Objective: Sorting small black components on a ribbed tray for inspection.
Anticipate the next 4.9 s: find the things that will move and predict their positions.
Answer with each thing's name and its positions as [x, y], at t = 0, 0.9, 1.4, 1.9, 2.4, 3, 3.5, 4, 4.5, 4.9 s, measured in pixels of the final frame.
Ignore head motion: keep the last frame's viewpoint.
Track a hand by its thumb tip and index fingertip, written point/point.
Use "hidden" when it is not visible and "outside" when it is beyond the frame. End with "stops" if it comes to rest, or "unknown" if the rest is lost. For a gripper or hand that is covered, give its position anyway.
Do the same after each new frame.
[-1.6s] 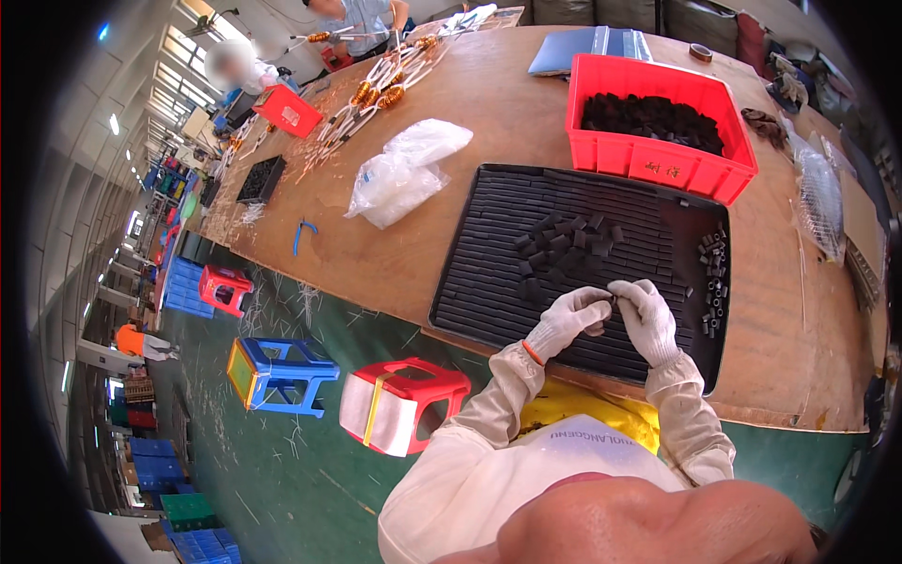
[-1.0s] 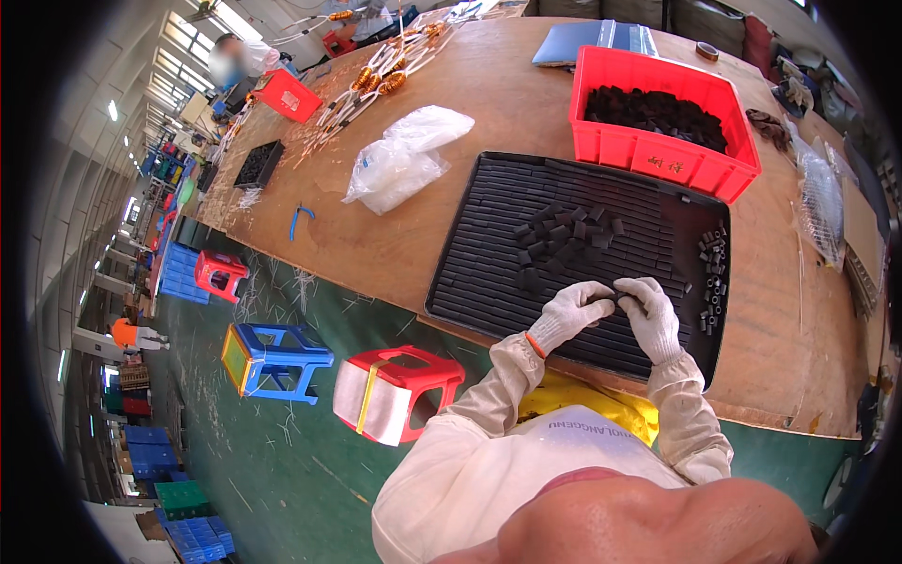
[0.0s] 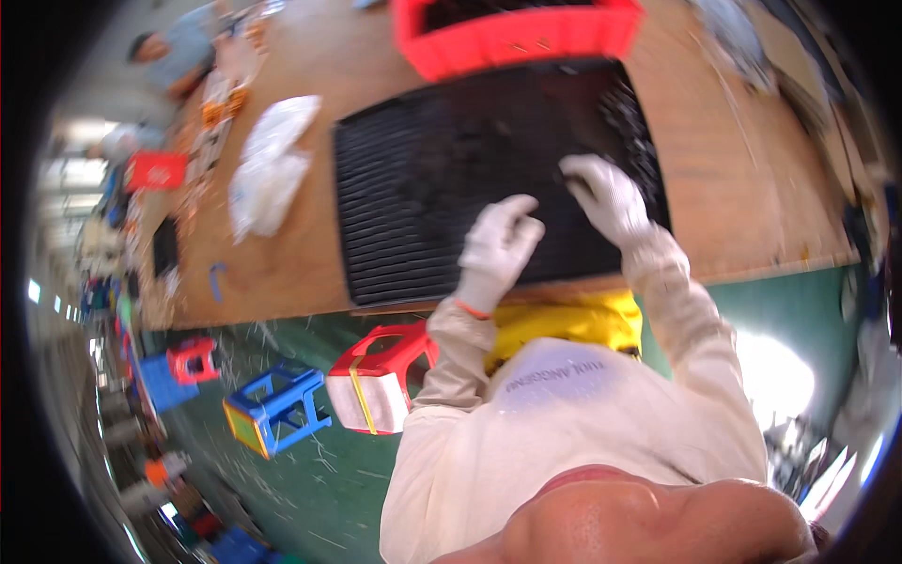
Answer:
handful of flat black pieces: hidden hidden hidden hidden hidden hidden [409, 183] [494, 201] [515, 202] [505, 208]
left hand: [534, 225]/[531, 205] [469, 230]/[459, 214] [421, 251]/[375, 247] [460, 252]/[393, 213] [480, 207]/[436, 162] [395, 152]/[399, 147] [374, 157]/[398, 152] [457, 164]/[460, 161] [467, 168]/[479, 161] [480, 182]/[504, 181]
right hand: [577, 184]/[571, 167] [618, 170]/[613, 153] [659, 172]/[658, 162] [675, 179]/[668, 168] [682, 176]/[675, 166] [684, 186]/[678, 174] [696, 178]/[685, 162] [520, 225]/[518, 204] [526, 214]/[533, 206] [545, 200]/[541, 192]

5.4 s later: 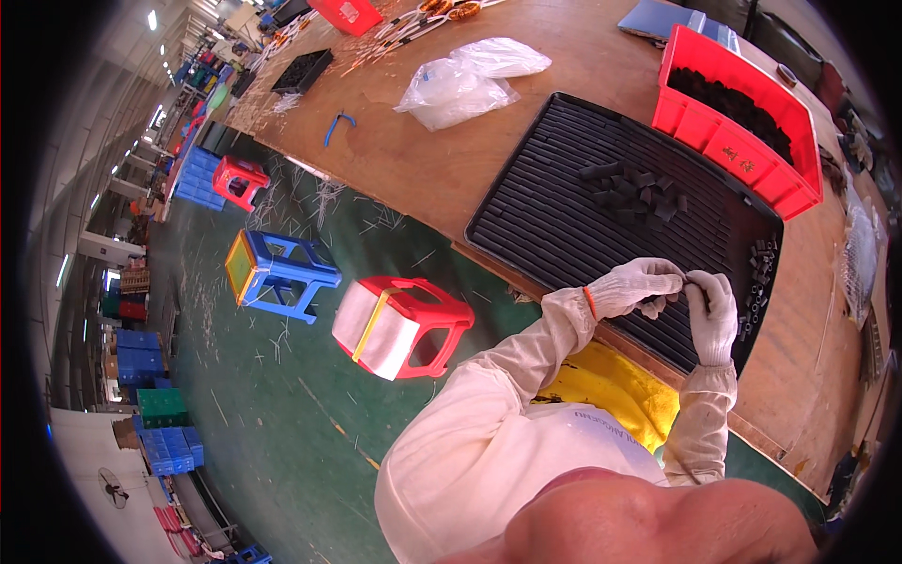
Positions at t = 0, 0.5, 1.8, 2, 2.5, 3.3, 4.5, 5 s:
handful of flat black pieces: [662, 296] [654, 294] [651, 308] [652, 299] [651, 303] [668, 319] [654, 319] [657, 307]
left hand: [678, 280]/[683, 282] [669, 279]/[668, 275] [665, 300]/[667, 297] [664, 292]/[668, 285] [669, 296]/[673, 294] [687, 280]/[676, 255] [654, 313]/[655, 314] [658, 302]/[660, 301]
right hand: [695, 288]/[694, 276] [699, 287]/[693, 277] [675, 310]/[680, 293] [694, 297]/[701, 285] [743, 276]/[737, 257] [676, 304]/[679, 285] [730, 373]/[748, 363] [729, 365]/[730, 355]

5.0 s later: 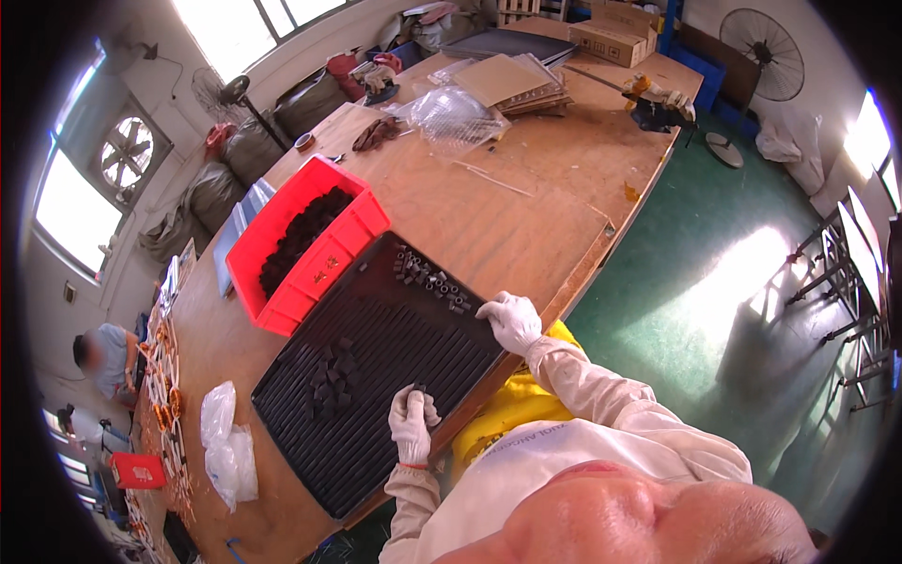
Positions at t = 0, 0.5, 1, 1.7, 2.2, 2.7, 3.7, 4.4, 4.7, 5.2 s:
handful of flat black pieces: [420, 393] [438, 382] [452, 379] [457, 381] [458, 377] [456, 378] [463, 386] hidden hidden hidden
left hand: [414, 393]/[417, 388] [436, 381]/[439, 378] [455, 378]/[458, 375] [457, 375]/[461, 371] [462, 377]/[462, 370] [459, 379]/[459, 372] [459, 380]/[462, 374] [445, 338]/[444, 334] [428, 277]/[421, 279] [438, 292]/[435, 287]
right hand: [493, 317]/[482, 317] [504, 313]/[496, 312] [517, 304]/[511, 304] [500, 310]/[487, 300] [498, 305]/[489, 295] [492, 305]/[488, 295] [469, 370]/[465, 360] [500, 319]/[494, 311] [507, 283]/[505, 276] unknown

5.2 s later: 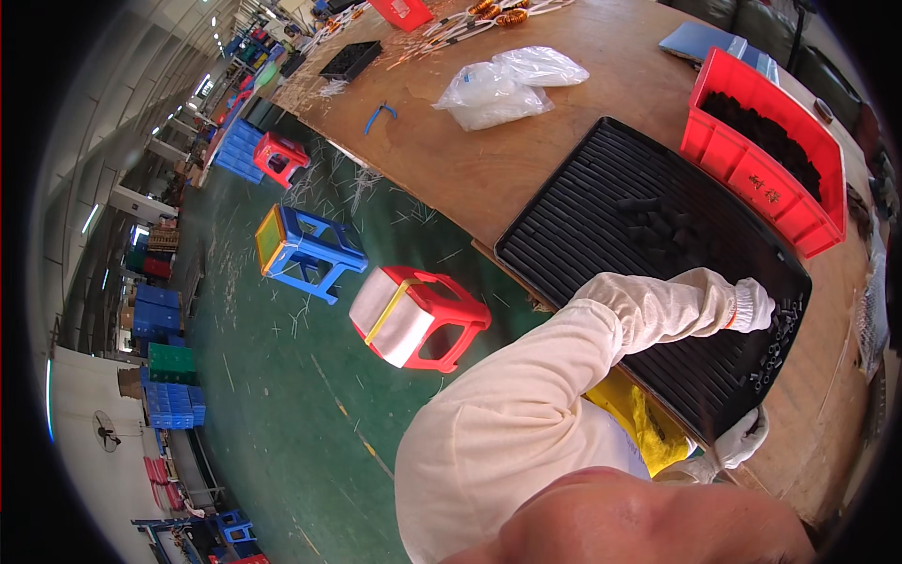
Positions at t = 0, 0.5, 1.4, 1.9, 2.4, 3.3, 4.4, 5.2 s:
handful of flat black pieces: hidden [730, 285] [694, 368] [690, 382] [691, 378] [685, 372] stops
left hand: [748, 323]/[751, 317] [746, 271]/[744, 272] [706, 359]/[705, 363] [704, 367]/[704, 377] [703, 375]/[700, 381] stops

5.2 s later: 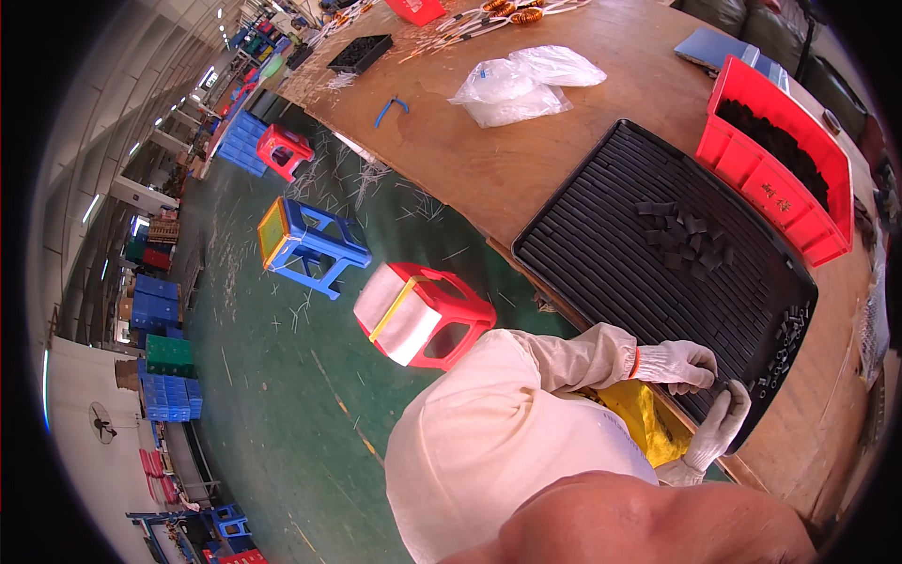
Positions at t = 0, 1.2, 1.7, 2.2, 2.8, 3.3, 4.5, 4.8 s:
left hand: [711, 384]/[709, 383] [708, 387]/[706, 385] [691, 388]/[714, 377] [704, 381]/[710, 385] [709, 371]/[717, 373] [710, 382]/[704, 392] [700, 362]/[706, 366] [704, 368]/[712, 367]
right hand: [733, 397]/[734, 384] [715, 394]/[725, 380] [766, 347]/[773, 335] [763, 349]/[770, 335] [759, 355]/[766, 342] [764, 353]/[771, 339] [773, 352]/[777, 344] [747, 382]/[753, 384]

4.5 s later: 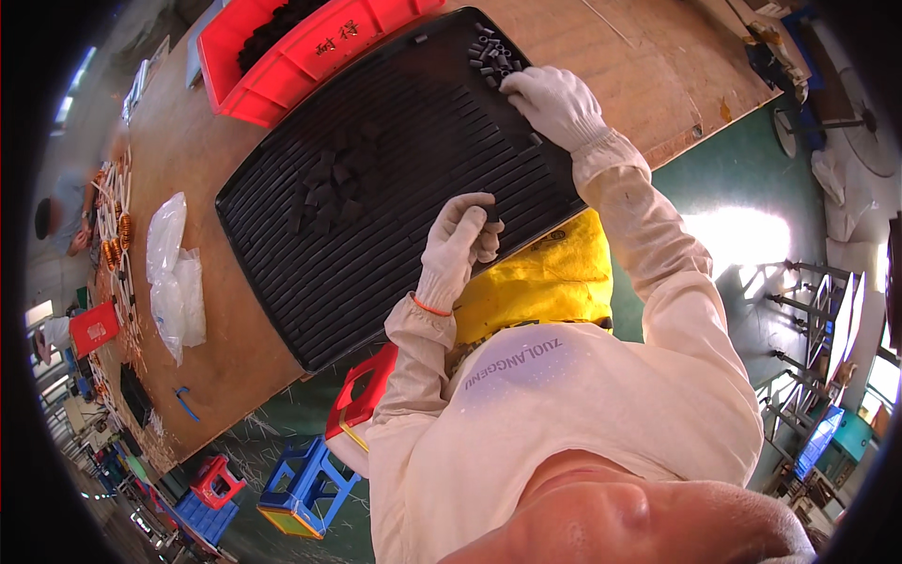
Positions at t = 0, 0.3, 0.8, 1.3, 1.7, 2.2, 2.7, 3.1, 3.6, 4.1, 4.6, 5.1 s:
handful of flat black pieces: [489, 217] [491, 212] [489, 203] [467, 195] [470, 199] [460, 168] [440, 151] [424, 137] [404, 121] [411, 122] [418, 123] hidden
small dark plastic tube: [420, 38] [420, 38] [420, 38] [420, 38] [420, 38] [420, 38] [420, 38] [420, 38] [424, 56] [428, 77] [433, 100] [420, 116]
left hand: [479, 210]/[488, 200] [488, 208]/[494, 191] [484, 204]/[490, 191] [465, 207]/[469, 186] [470, 211]/[469, 190] [461, 167]/[460, 151] [420, 80]/[411, 75] [401, 95]/[403, 60] [411, 115]/[415, 102] [404, 110]/[423, 100] [410, 115]/[416, 106] [423, 128]/[426, 122]
right hand: [515, 100]/[508, 90] [538, 138]/[544, 132] [516, 192]/[503, 180] [495, 192]/[490, 174] [486, 190]/[482, 179] [512, 177]/[506, 163] [565, 156]/[560, 146] [531, 118]/[525, 106] [456, 42]/[435, 31] [454, 35]/[449, 25] [449, 94]/[440, 85] [435, 110]/[434, 106]

